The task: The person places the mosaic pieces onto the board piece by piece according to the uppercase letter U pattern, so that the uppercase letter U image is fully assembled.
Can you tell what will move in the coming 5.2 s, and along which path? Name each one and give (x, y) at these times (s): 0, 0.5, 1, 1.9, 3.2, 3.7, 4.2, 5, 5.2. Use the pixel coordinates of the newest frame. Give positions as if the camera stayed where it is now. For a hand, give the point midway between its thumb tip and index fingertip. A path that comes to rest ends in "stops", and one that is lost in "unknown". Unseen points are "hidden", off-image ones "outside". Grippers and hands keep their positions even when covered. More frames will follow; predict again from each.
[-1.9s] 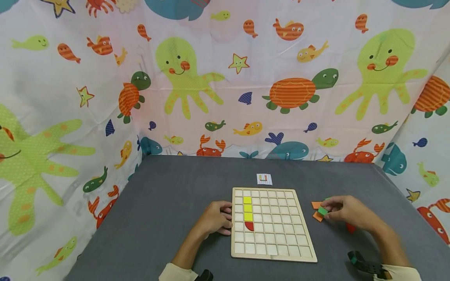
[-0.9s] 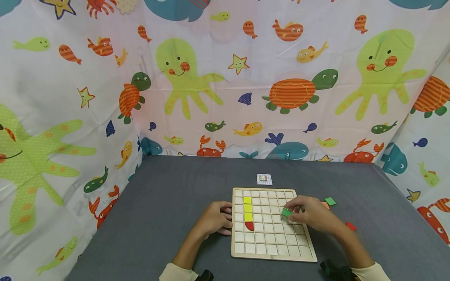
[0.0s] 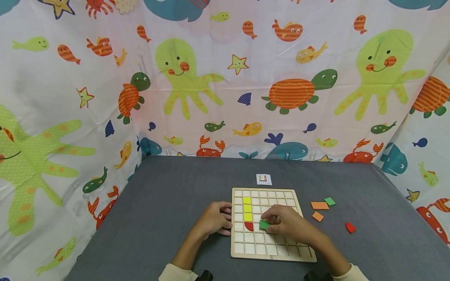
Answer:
right hand: (264, 223) (262, 223) (261, 223) (265, 218) (311, 197) (323, 198) (328, 201) (332, 205) (332, 205)

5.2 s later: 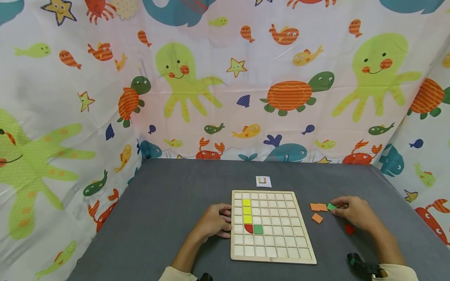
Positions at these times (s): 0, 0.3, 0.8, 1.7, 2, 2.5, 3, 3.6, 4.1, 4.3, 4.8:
green square tile: (331, 207) (333, 206) (323, 207) (290, 218) (284, 221) (275, 226) (270, 228) stops
right hand: (332, 206) (333, 206) (321, 207) (289, 217) (283, 221) (273, 225) (268, 228) (269, 228) (275, 226) (283, 224) (302, 221)

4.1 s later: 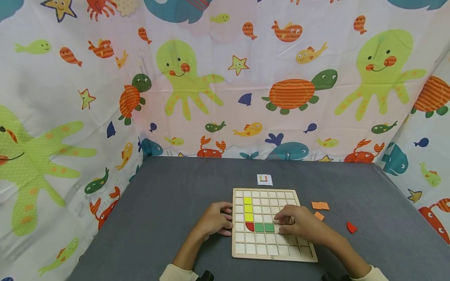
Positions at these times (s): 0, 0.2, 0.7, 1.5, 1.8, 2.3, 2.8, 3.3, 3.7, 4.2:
red quarter-circle tile: (352, 227) (352, 227) (352, 227) (352, 227) (352, 227) (351, 227) (349, 228) (349, 227) (349, 227) (332, 222)
right hand: (276, 224) (284, 223) (303, 220) (330, 217) (339, 218) (345, 222) (346, 223) (343, 226) (344, 227) (328, 221)

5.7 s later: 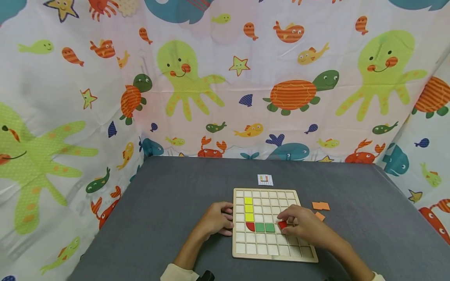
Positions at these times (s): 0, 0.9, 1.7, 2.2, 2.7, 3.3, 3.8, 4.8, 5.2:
orange square tile: (320, 216) (320, 216) (320, 216) (320, 216) (320, 216) (321, 220) (321, 220) (299, 214) (291, 213)
right hand: (279, 224) (278, 224) (284, 223) (298, 218) (310, 216) (318, 217) (319, 218) (298, 213) (291, 213)

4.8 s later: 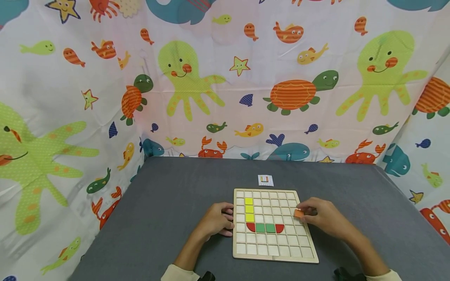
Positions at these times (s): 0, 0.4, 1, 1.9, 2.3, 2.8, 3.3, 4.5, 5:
orange square tile: (299, 214) (291, 214) (281, 215) (278, 218) stops
right hand: (298, 213) (291, 214) (281, 214) (279, 217) (280, 215) (288, 210) (300, 206) (316, 206) (313, 205)

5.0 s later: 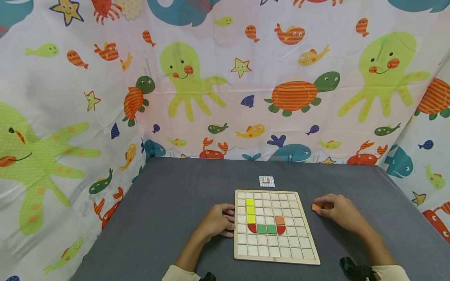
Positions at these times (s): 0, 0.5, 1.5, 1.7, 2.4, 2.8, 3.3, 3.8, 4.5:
orange square tile: (316, 208) (308, 207) (287, 209) (283, 209) (278, 210) stops
right hand: (314, 206) (306, 206) (286, 207) (282, 206) (278, 207) (278, 207) (280, 207) (294, 208) (317, 208)

